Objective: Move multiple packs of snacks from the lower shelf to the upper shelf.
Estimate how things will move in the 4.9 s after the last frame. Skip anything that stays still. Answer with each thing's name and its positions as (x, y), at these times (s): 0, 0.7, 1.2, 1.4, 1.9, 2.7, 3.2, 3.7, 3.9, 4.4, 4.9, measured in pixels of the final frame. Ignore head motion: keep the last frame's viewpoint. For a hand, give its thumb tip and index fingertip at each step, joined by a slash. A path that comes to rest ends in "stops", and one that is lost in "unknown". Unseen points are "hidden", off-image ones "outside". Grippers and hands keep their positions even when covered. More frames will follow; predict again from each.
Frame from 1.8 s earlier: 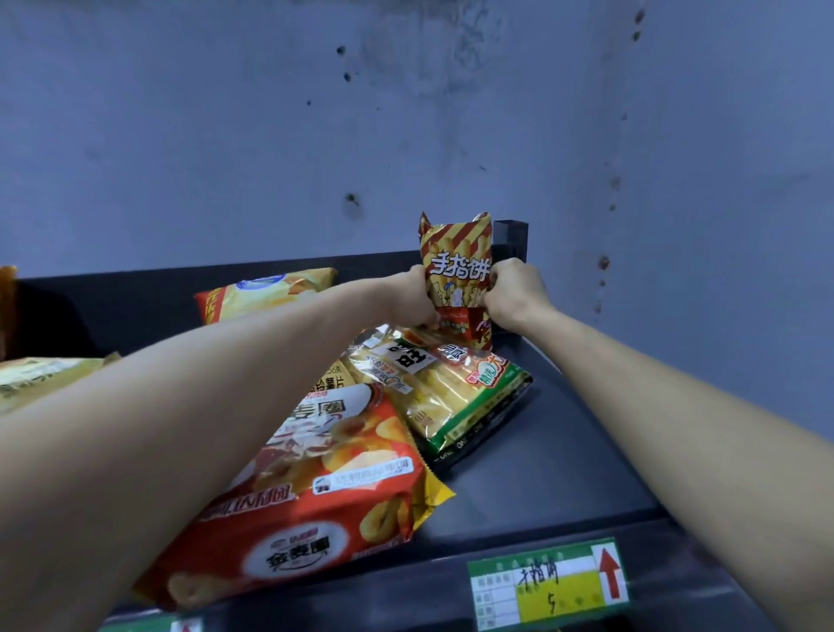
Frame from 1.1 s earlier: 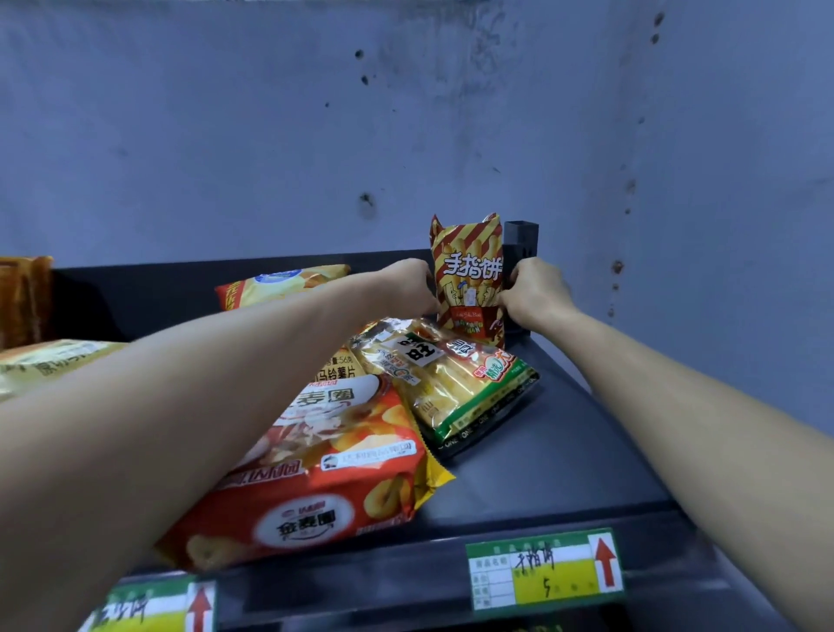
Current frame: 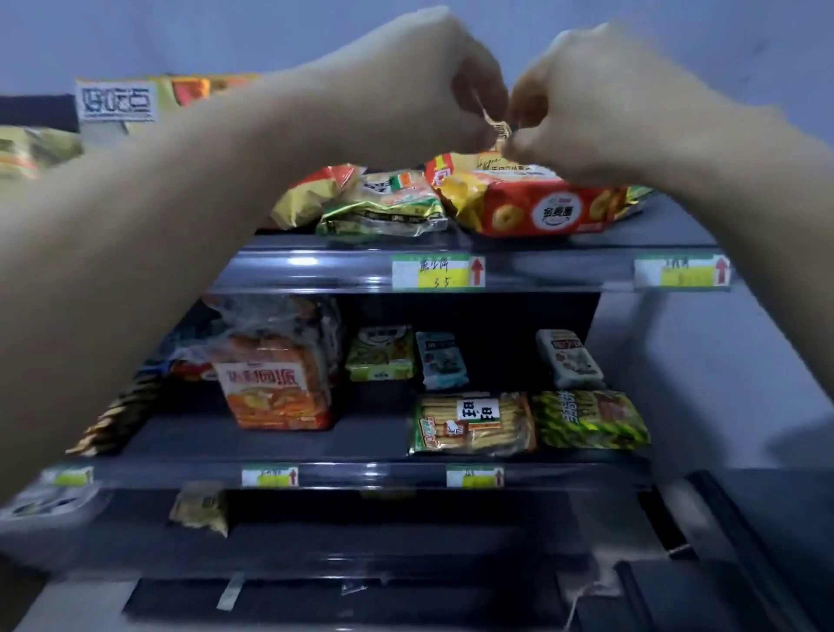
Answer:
red striped finger biscuit bag: (120, 417) (120, 417) (120, 417) (120, 417) (120, 417) (98, 412) (94, 411) (92, 444) (140, 428) (427, 209) outside
left hand: (507, 121)/(520, 106) (286, 386)/(317, 360) (114, 455)/(142, 430) (27, 474)/(49, 447) outside/(3, 436) (48, 415)/(52, 418) (53, 421)/(51, 423) (37, 484)/(23, 481) (84, 480)/(61, 479) (384, 264)/(355, 234) (611, 62)/(588, 44)
right hand: (511, 114)/(516, 105) (356, 369)/(376, 350) (176, 416)/(187, 394) (119, 424)/(126, 408) (52, 413)/(80, 394) (80, 423)/(99, 408) (79, 429)/(95, 416) (92, 463)/(112, 434) (140, 455)/(165, 417) (445, 256)/(466, 195) (703, 35)/outside

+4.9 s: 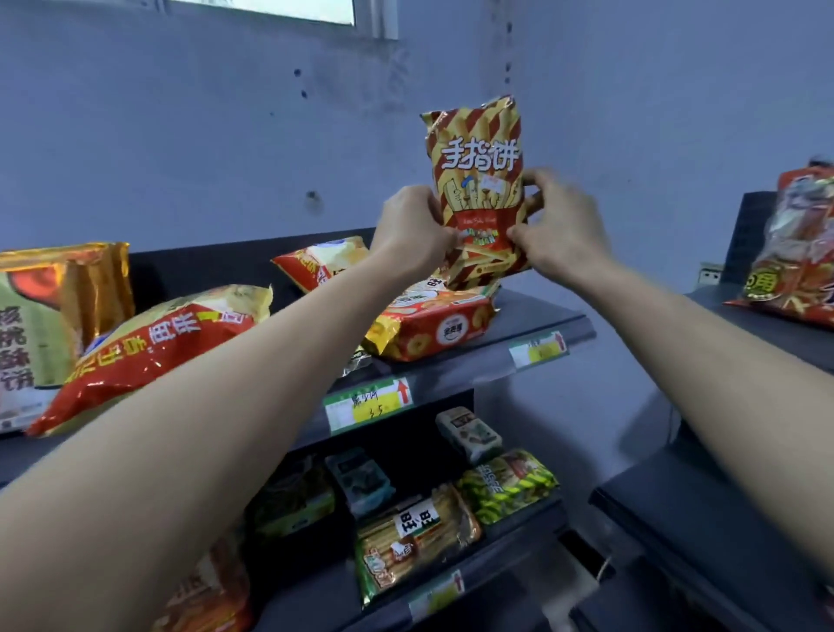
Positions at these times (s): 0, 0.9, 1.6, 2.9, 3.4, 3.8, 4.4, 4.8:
red striped finger biscuit bag: (477, 193) (499, 227) (467, 242) (457, 250) stops
left hand: (464, 233)/(448, 225) (492, 252)/(494, 248) (460, 252)/(459, 260) (466, 255)/(462, 260) (433, 380)/(431, 382) outside outside outside
right hand: (514, 219)/(513, 175) (527, 236)/(518, 220) (485, 263)/(485, 242) (478, 263)/(474, 262) (432, 365)/(431, 364) outside/(239, 594) outside outside

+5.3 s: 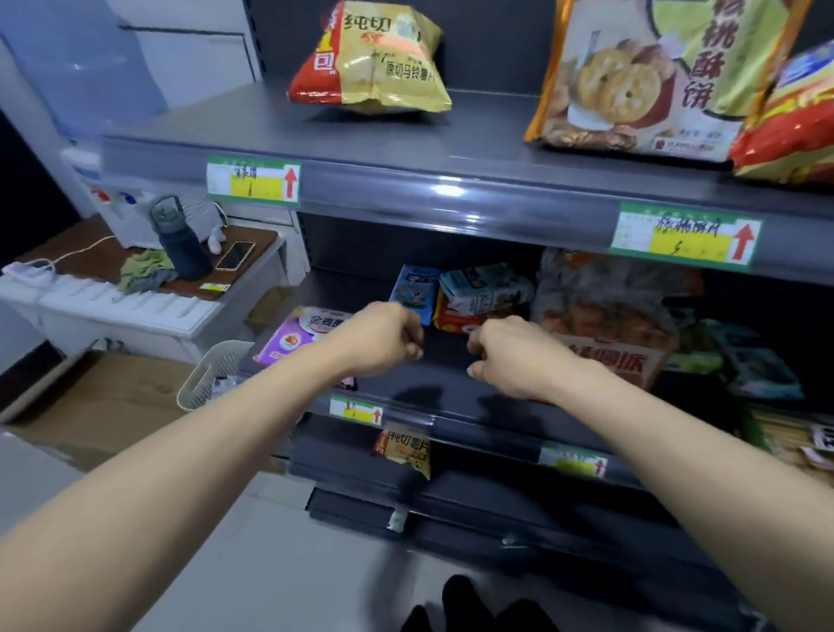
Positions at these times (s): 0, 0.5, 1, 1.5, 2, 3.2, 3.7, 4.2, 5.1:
left hand: (417, 350)/(419, 346) (463, 358)/(462, 356) (664, 419)/(670, 422) outside outside outside outside outside outside
right hand: (471, 364)/(473, 351) (507, 380)/(516, 375) (702, 441)/(702, 426) outside outside outside outside outside outside

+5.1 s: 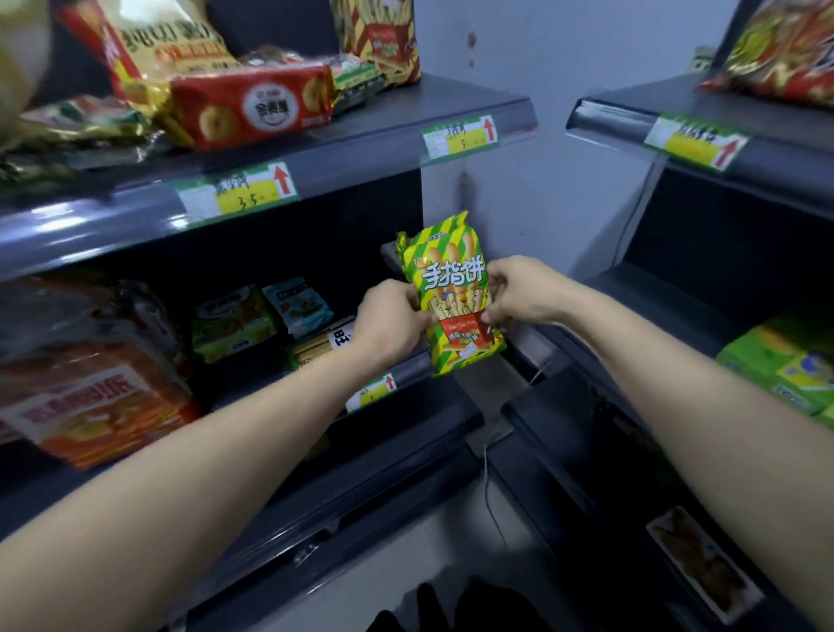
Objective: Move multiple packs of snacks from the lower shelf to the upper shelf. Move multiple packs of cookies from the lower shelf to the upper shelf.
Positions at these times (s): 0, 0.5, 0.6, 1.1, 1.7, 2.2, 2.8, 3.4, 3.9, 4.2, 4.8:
green striped finger biscuit bag: (452, 295) (468, 57) outside outside (399, 8) (400, 11) (406, 53) stops
left hand: (438, 313)/(427, 320) (442, 102)/(422, 107) (437, 42)/(422, 44) (415, 6)/(419, 6) (379, 21)/(375, 30) (383, 23)/(376, 30) (405, 25)/(401, 33) (345, 232)/(347, 240) (246, 335)/(244, 341) (248, 357)/(247, 365) (294, 346)/(295, 351)
right hand: (487, 322)/(486, 304) (513, 117)/(497, 75) (506, 60)/(492, 14) (480, 9)/outside (423, 37)/(422, 19) (422, 46)/(418, 26) (439, 38)/(446, 33) (377, 223)/(387, 228) (309, 321)/(317, 321) (332, 329)/(332, 333) (360, 307)/(357, 310)

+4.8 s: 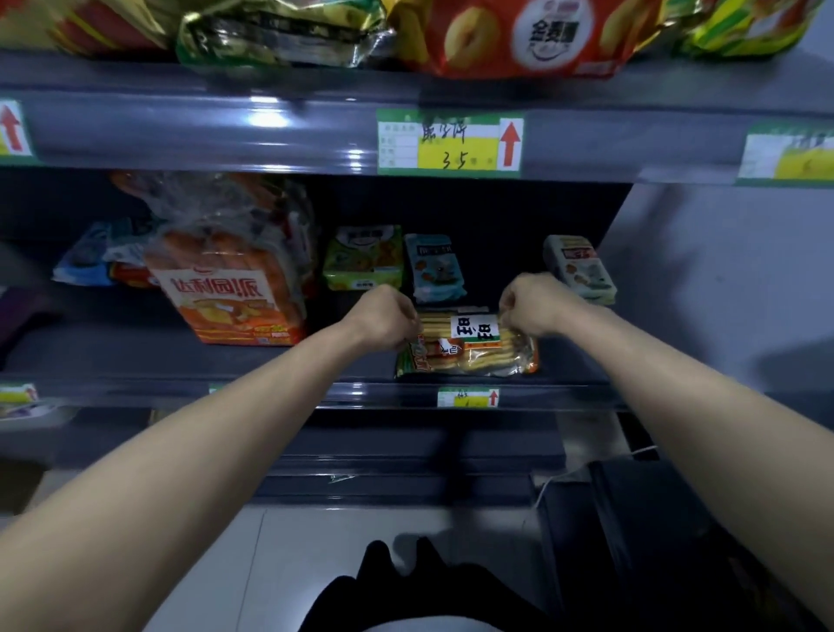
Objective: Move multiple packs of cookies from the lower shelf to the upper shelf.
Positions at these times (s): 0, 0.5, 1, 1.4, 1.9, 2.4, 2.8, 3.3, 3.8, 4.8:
Want Want rice cracker pack: (468, 343) (468, 343) (468, 341) (467, 341) (461, 319) (466, 288) (506, 262) (502, 223) (492, 232) (470, 217)
light blue bear biscuit pack: (434, 267) (434, 267) (434, 267) (434, 267) (434, 267) (434, 267) (434, 267) (434, 267) (432, 305) (420, 328)
left hand: (418, 326)/(416, 333) (403, 337)/(401, 343) (428, 353)/(419, 359) (431, 348)/(416, 350) (432, 340)/(419, 336) (430, 327)/(402, 291) (472, 296)/(461, 282) (481, 237)/(472, 231) (469, 261)/(457, 257) (438, 251)/(432, 251)
right hand: (506, 313)/(500, 313) (483, 308)/(481, 299) (504, 319)/(502, 301) (502, 338)/(518, 332) (506, 325)/(511, 311) (509, 285)/(535, 241) (500, 303)/(516, 282) (511, 242)/(520, 225) (501, 270)/(498, 250) (496, 244)/(493, 241)

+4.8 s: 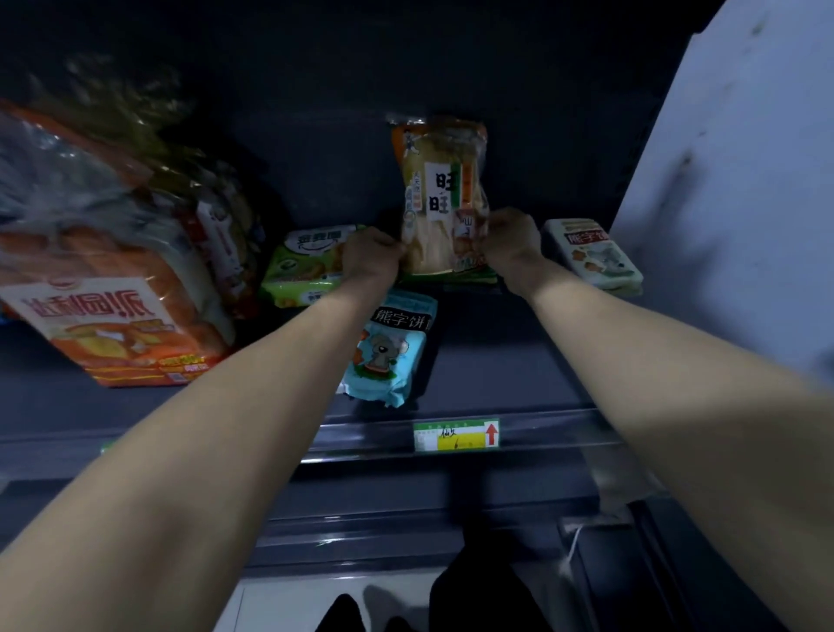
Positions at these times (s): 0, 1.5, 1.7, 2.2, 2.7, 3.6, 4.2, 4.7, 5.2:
Want Want rice cracker pack: (443, 199) (387, 194) stops
left hand: (405, 244)/(398, 246) (310, 340)/(333, 298) (129, 352)/(206, 271) unknown
right hand: (479, 231)/(476, 229) (394, 327)/(393, 275) (256, 297)/(282, 260) unknown

